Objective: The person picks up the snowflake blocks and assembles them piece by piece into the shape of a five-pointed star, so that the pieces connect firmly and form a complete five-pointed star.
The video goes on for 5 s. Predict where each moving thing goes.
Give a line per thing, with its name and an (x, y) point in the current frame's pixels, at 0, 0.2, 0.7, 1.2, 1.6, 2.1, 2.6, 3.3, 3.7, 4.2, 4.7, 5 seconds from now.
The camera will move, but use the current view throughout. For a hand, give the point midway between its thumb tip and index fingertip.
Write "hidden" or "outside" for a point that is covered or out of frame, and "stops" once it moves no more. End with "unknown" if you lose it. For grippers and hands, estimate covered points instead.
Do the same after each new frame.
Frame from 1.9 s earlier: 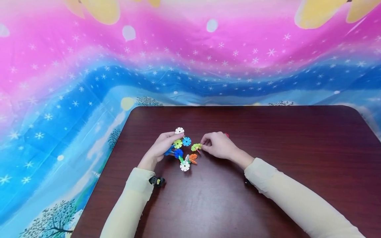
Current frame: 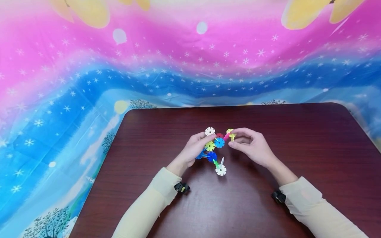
multicolored snowflake block star assembly: (211, 151) (212, 151) (212, 148) (213, 147) (216, 146) (218, 149) (218, 149) (215, 146) (202, 145) (200, 145) (204, 145) (208, 145)
yellow and pink snowflake block piece: (230, 134) (230, 134) (232, 132) (231, 132) (232, 131) (232, 130) (230, 129) (223, 125) (209, 122) (207, 123) (210, 123) (213, 122)
lime yellow snowflake block: (217, 143) (217, 143) (217, 143) (217, 143) (217, 143) (217, 143) (217, 143) (217, 143) (217, 143) (219, 144) (224, 136) (226, 134)
left hand: (218, 138) (218, 138) (217, 136) (217, 134) (220, 136) (222, 138) (223, 138) (217, 136) (204, 132) (201, 131) (205, 130) (210, 130)
right hand: (232, 139) (232, 140) (234, 138) (231, 137) (230, 136) (232, 132) (231, 131) (232, 122) (222, 141) (224, 144) (227, 135) (230, 133)

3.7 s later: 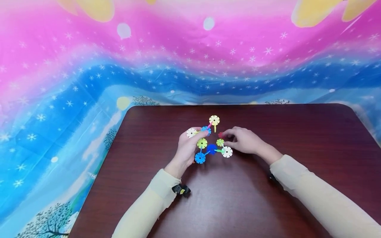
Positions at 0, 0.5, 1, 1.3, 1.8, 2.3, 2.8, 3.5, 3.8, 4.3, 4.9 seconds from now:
multicolored snowflake block star assembly: (205, 143) (203, 144) (208, 144) (211, 144) (218, 145) (223, 150) (222, 154) (224, 157) (221, 157) (194, 158) (157, 166)
yellow and pink snowflake block piece: (214, 120) (212, 122) (215, 121) (218, 120) (224, 121) (221, 123) (219, 128) (220, 131) (218, 131) (192, 132) (159, 141)
lime yellow snowflake block: (220, 142) (223, 143) (228, 135) (231, 133) (229, 135) (230, 135) (230, 139) (231, 141) (229, 142) (203, 143) (166, 152)
left hand: (208, 131) (205, 130) (209, 129) (213, 129) (220, 130) (225, 132) (226, 133) (229, 135) (227, 136) (198, 138) (162, 147)
right hand: (225, 140) (227, 143) (231, 135) (234, 132) (234, 134) (234, 135) (234, 138) (235, 140) (232, 140) (222, 139) (194, 155)

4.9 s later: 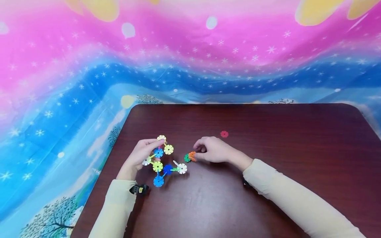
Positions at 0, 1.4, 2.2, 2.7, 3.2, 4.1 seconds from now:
multicolored snowflake block star assembly: (160, 164) (190, 161) (218, 156) (223, 155) stops
yellow and pink snowflake block piece: (161, 139) (192, 137) (213, 132) stops
lime yellow snowflake block: (168, 149) (199, 148) (223, 141) stops
green and orange snowflake block piece: (190, 157) (217, 143) (239, 137) (238, 136) stops
left hand: (165, 145) (198, 140) (224, 139) stops
right hand: (196, 154) (217, 142) (242, 132) (243, 132) (243, 132) (240, 130)

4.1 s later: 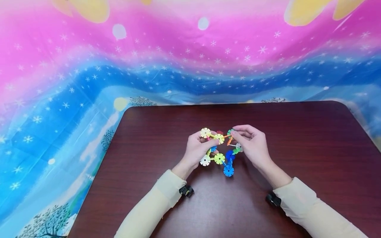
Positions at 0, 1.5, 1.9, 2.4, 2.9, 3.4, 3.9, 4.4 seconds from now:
multicolored snowflake block star assembly: (220, 155) (204, 144) (211, 143) (217, 144) (219, 145) (221, 146) (221, 150) (221, 153)
yellow and pink snowflake block piece: (205, 133) (185, 129) (192, 129) (200, 133) (202, 135) (209, 151) (209, 157) (208, 159)
lime yellow snowflake block: (219, 139) (200, 130) (207, 128) (215, 131) (216, 132) (216, 138) (217, 144) hidden
green and orange snowflake block piece: (230, 135) (209, 121) (216, 119) (224, 121) (222, 120) (214, 127) (213, 130) (213, 131)
red snowflake block: (220, 132) (229, 129) (228, 134) (230, 131) (229, 133) (227, 135) (225, 137) (226, 139)
left hand: (221, 138) (197, 130) (205, 128) (214, 129) (216, 131) (221, 131) (222, 132) (225, 137)
right hand: (235, 130) (232, 128) (232, 131) (233, 129) (233, 131) (230, 134) (228, 136) (230, 137)

